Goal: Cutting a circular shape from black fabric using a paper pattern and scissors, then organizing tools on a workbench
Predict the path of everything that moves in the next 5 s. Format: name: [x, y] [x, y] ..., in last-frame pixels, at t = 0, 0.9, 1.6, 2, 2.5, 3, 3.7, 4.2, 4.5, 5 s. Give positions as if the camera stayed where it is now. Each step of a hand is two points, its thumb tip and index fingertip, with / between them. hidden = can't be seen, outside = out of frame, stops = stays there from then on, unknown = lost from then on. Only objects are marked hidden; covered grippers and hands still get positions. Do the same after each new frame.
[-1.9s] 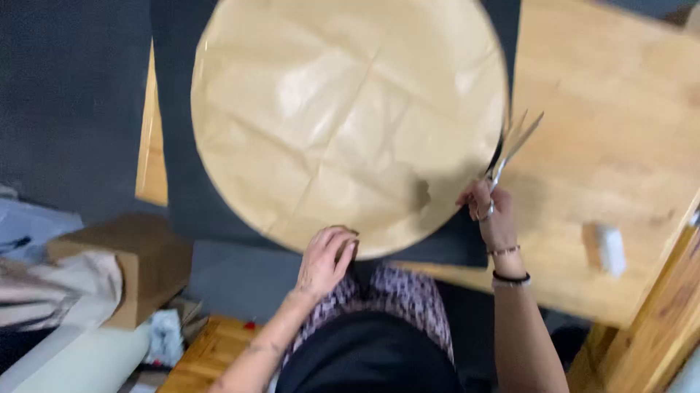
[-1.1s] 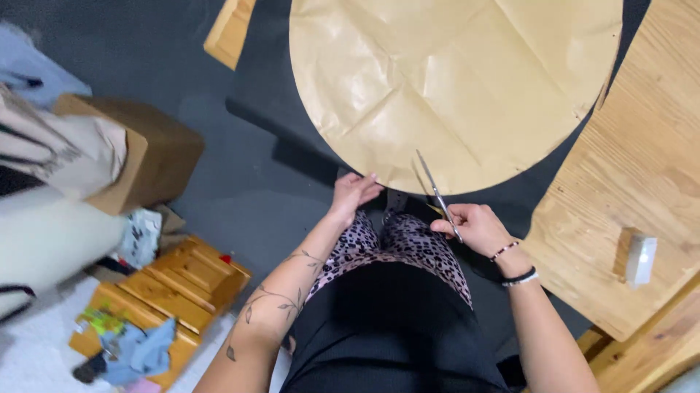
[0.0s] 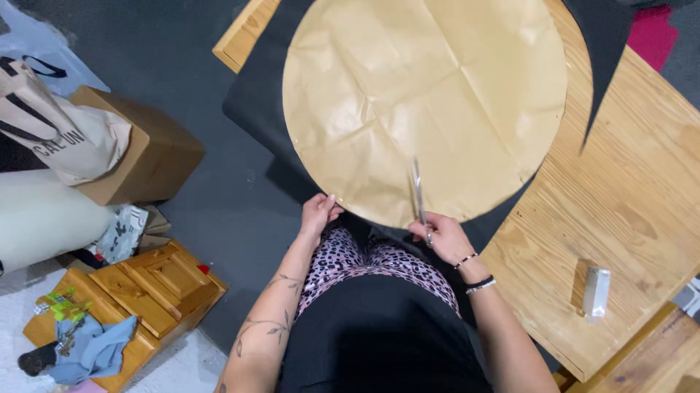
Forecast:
silver metal scissors: [421, 207] [443, 153] [449, 53] outside outside outside outside outside outside outside
round tan paper pattern: [424, 100] [361, 91] [337, 71] [331, 60] [324, 59] stops
black fabric sheet: [257, 98] outside outside outside outside stops
left hand: [333, 195]/[334, 199] [234, 135]/[229, 131] [346, 1]/outside outside outside outside outside stops
right hand: [407, 225]/[413, 234] [417, 169]/[443, 164] [444, 85]/[467, 83] [465, 2]/outside [460, 3]/outside [455, 2]/outside [458, 6]/outside outside outside outside

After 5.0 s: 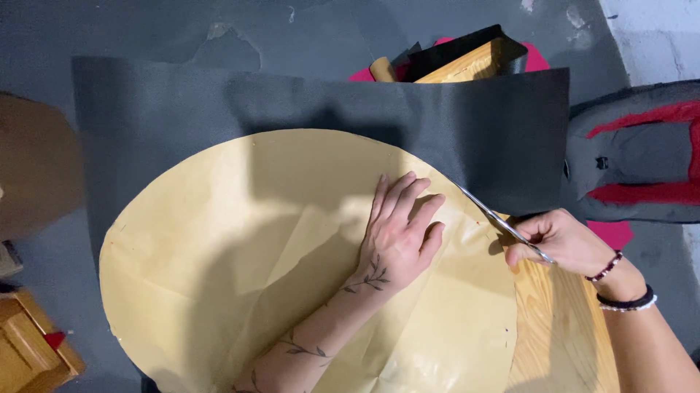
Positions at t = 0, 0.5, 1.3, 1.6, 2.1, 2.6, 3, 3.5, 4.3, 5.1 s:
silver metal scissors: [506, 226] [489, 206] [491, 200] [480, 187] [473, 178] [474, 174] [528, 207] [555, 349] [520, 337] [490, 339]
round tan paper pattern: [308, 286] [308, 286] [308, 286] [308, 286] [308, 286] [308, 286] [310, 293] [297, 295] [277, 338] [281, 331]
black fabric sheet: [394, 109] [394, 109] [394, 109] [394, 109] [394, 109] [394, 109] [393, 109] [404, 113] [394, 165] [390, 172]
left hand: [439, 224]/[441, 200] [432, 214]/[436, 198] [429, 215]/[434, 200] [410, 208]/[400, 182] [409, 208]/[402, 180] [412, 211]/[403, 180] [418, 214]/[404, 181] [422, 250]/[418, 216] [424, 359]/[428, 324] [447, 273]/[465, 269]
right hand: [503, 258]/[519, 268] [504, 240]/[511, 248] [494, 226]/[499, 241] [501, 228]/[512, 222] [479, 214]/[500, 211] [483, 208]/[504, 212] [533, 254]/[555, 243] [515, 360]/[506, 365] [495, 375]/[539, 378] [477, 388]/[533, 383]

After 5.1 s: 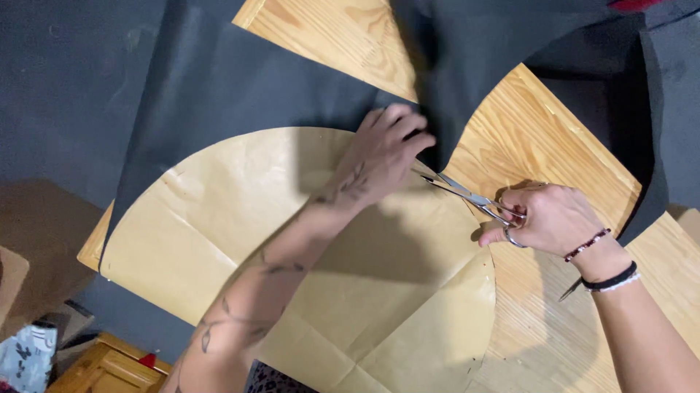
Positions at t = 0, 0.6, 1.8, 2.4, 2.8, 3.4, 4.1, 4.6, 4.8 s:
silver metal scissors: [478, 201] [476, 201] [468, 184] [459, 176] [457, 171] [443, 158] [429, 146] [419, 139] [414, 138]
black fabric sheet: [350, 98] [346, 99] [296, 72] stops
left hand: [415, 156]/[428, 145] [466, 137]/[453, 119] [421, 221]/[396, 171] [421, 217]/[396, 172] [372, 198]/[359, 164] [369, 189]/[353, 161] [367, 190]/[351, 161] [361, 189]/[348, 162] [360, 189]/[346, 163]
right hand: [478, 243]/[524, 221] [475, 236]/[514, 228] [480, 223]/[497, 218] [467, 213]/[485, 209] [470, 208]/[495, 204] [458, 193]/[478, 188] [441, 180]/[465, 167] [436, 172]/[461, 152] [425, 169]/[458, 160]

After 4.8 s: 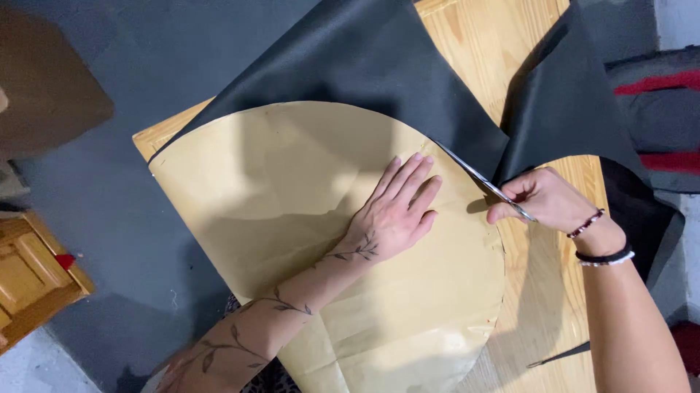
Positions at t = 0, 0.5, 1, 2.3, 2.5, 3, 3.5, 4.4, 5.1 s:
silver metal scissors: [489, 186] [480, 177] [472, 164] [447, 142] [450, 141] [441, 134] [436, 128] [416, 117] [396, 107]
left hand: [436, 208]/[438, 180] [435, 210]/[437, 181] [434, 210]/[437, 184] [388, 198]/[370, 140] [388, 199]/[370, 140] [388, 197]/[370, 139] [389, 198]/[368, 140] [331, 210]/[316, 164] [340, 211]/[314, 161]
right hand: [484, 217]/[518, 223] [478, 209]/[511, 214] [474, 200]/[506, 197] [459, 181]/[492, 167] [461, 172]/[470, 179] [452, 170]/[484, 155] [446, 166]/[473, 150] [433, 154]/[440, 149] [416, 146]/[433, 131]

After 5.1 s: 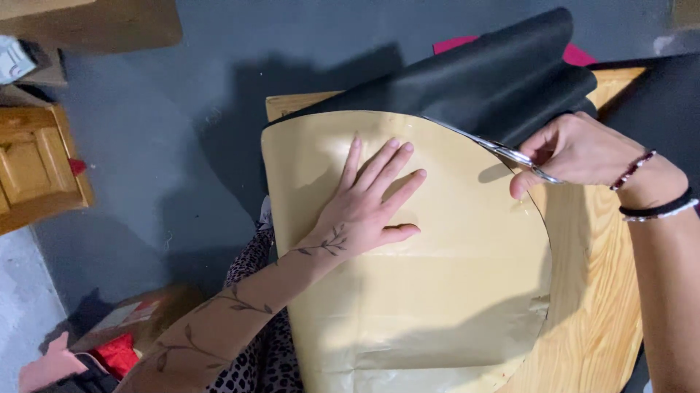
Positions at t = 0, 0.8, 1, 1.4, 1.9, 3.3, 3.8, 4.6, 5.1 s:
silver metal scissors: [505, 152] [493, 145] [500, 154] [503, 172] [498, 180] [498, 220] [500, 234] [502, 251] [505, 256]
round tan paper pattern: [394, 251] [394, 251] [394, 251] [411, 260] [409, 261] [394, 261] [387, 259] [378, 251] [373, 240]
black fabric sheet: [498, 85] [498, 85] [498, 85] [518, 119] [532, 130] [571, 180] [577, 188] [586, 188] [595, 173]
left hand: [418, 230]/[421, 176] [420, 242]/[429, 179] [420, 252]/[438, 186] [424, 266]/[452, 205] [421, 274]/[454, 216] [409, 308]/[463, 266] [400, 318]/[462, 284] [393, 329]/[456, 306] [381, 332]/[447, 317]
right hand: [510, 194]/[534, 187] [503, 185]/[516, 178] [505, 191]/[530, 187] [508, 211]/[527, 201] [506, 217]/[510, 215] [495, 256]/[502, 259] [495, 266]/[499, 270] [495, 280]/[500, 288] [501, 281]/[500, 291]

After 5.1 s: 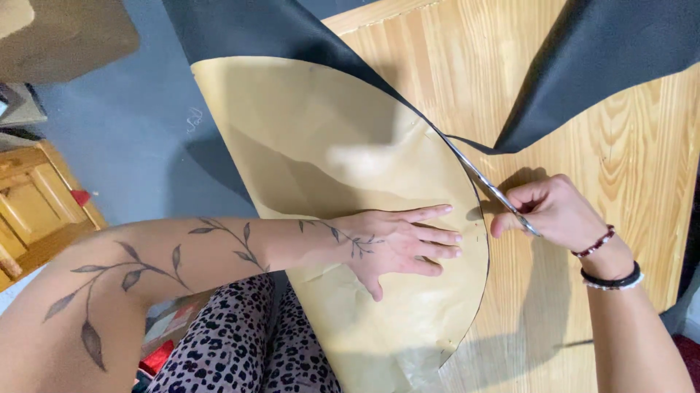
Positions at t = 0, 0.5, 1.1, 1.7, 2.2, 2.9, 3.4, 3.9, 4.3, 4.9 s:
silver metal scissors: [494, 191] [492, 190] [482, 184] [474, 187] [470, 192] [467, 200] [466, 208] [469, 215] [472, 216] [471, 225]
round tan paper pattern: [348, 205] [342, 201] [346, 198] [338, 196] [337, 196] [340, 193] [341, 184] [359, 186] [360, 184] [362, 164]
black fabric sheet: [585, 60] [586, 59] [602, 40] [592, 51] [594, 57] [601, 68] [590, 82] [451, 65] [460, 75] [485, 100]
left hand: [372, 301]/[441, 272] [367, 296]/[432, 275] [411, 185]/[385, 103] [412, 197]/[397, 113] [417, 214]/[407, 127] [417, 233]/[422, 145] [414, 251]/[430, 160] [422, 199]/[427, 124] [421, 221]/[437, 140] [412, 238]/[453, 157]
right hand: [495, 220]/[495, 232] [482, 223]/[493, 234] [477, 225]/[515, 220] [466, 228]/[501, 228] [461, 235]/[480, 234] [454, 232]/[492, 238] [447, 235]/[487, 248] [451, 245]/[466, 256] [452, 245]/[470, 258] [451, 252]/[466, 264]

